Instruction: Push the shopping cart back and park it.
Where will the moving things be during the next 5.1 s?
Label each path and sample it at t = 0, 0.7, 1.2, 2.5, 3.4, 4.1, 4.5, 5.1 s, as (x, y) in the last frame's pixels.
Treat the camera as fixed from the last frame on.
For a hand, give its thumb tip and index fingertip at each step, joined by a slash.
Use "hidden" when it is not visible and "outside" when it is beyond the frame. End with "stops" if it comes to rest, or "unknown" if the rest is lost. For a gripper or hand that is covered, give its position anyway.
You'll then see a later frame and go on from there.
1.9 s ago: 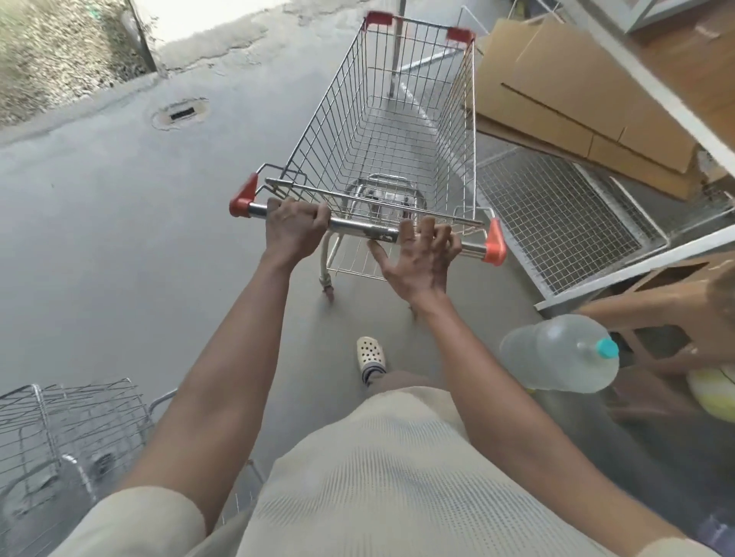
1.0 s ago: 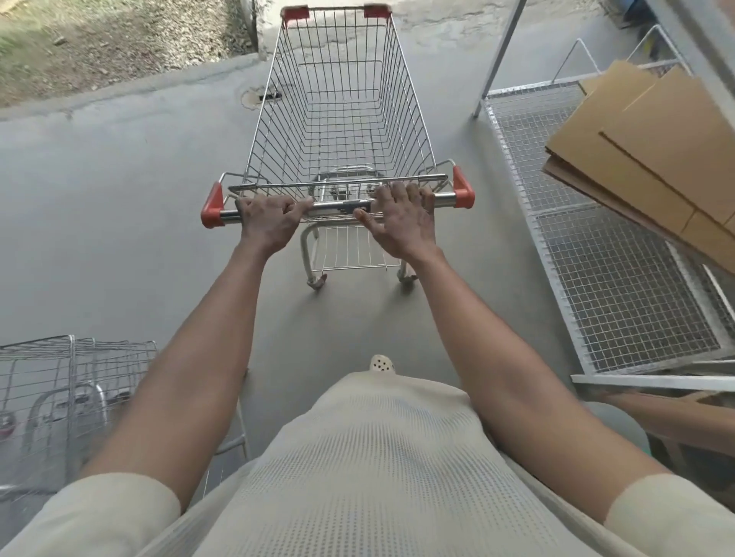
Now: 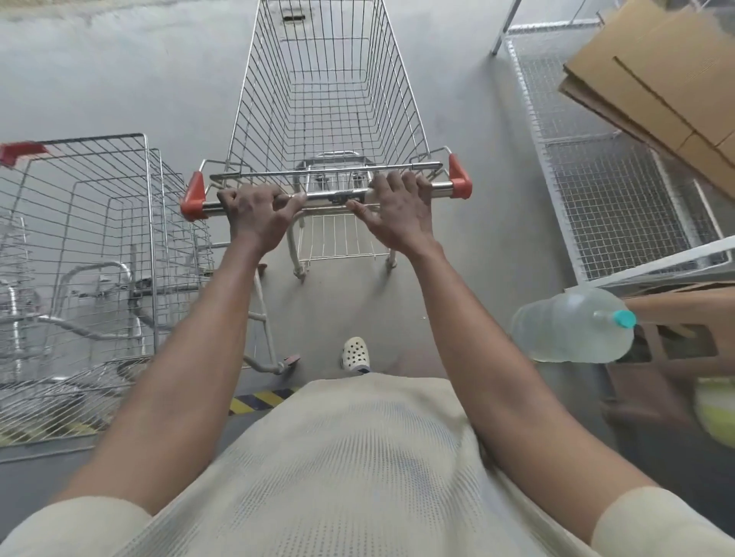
wire shopping cart with red corners: (330, 126) (335, 270) (339, 324) (337, 375) (318, 236) (355, 141) (397, 172) (378, 236)
left hand: (303, 191)/(285, 213) (311, 334)/(289, 350) (323, 402)/(298, 408) (304, 478)/(260, 476) (293, 323)/(256, 326) (342, 200)/(306, 209) (393, 255)/(352, 257) (371, 333)/(321, 334)
right hand: (353, 201)/(375, 193) (367, 339)/(391, 316) (382, 396)/(408, 372) (386, 456)/(415, 432) (364, 313)/(391, 297) (393, 195)/(423, 199) (448, 245)/(478, 244) (433, 314)/(457, 308)

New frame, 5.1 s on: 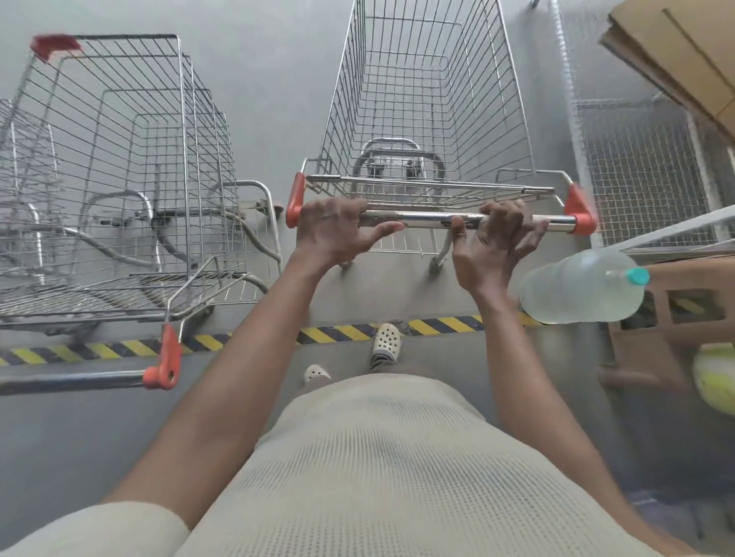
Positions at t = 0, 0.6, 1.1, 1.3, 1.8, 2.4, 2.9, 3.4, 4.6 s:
wire shopping cart with red corners: (416, 129) (349, 178) (331, 217) (324, 235) (314, 255) (324, 246) (312, 258) (301, 264) (284, 272)
left hand: (400, 225)/(350, 228) (344, 273)/(298, 276) (333, 322)/(288, 321) (316, 332)/(282, 330) (299, 352)/(267, 345) (327, 353)/(295, 346) (310, 361)/(275, 353) (288, 370)/(258, 360) (208, 335)/(197, 346)
right hand: (460, 217)/(483, 215) (418, 249)/(418, 260) (412, 280)/(414, 286) (402, 291)/(404, 301) (388, 308)/(394, 324) (418, 304)/(421, 315) (401, 313)/(403, 325) (388, 322)/(386, 337) (375, 327)/(374, 347)

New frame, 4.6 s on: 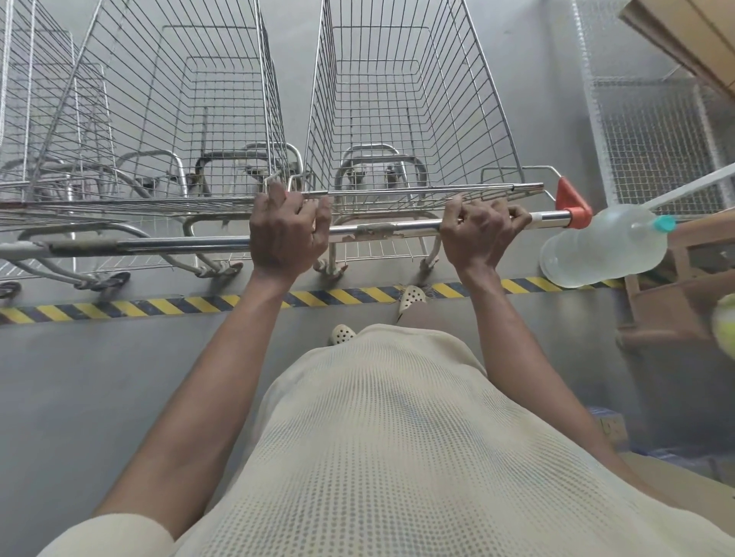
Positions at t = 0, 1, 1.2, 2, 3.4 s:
wire shopping cart with red corners: (390, 136) (385, 132) (386, 129) (387, 123) (385, 120)
left hand: (318, 194)/(299, 214) (240, 250)/(267, 204) (242, 252)/(264, 211) (240, 253)/(263, 214) (251, 251)/(273, 212)

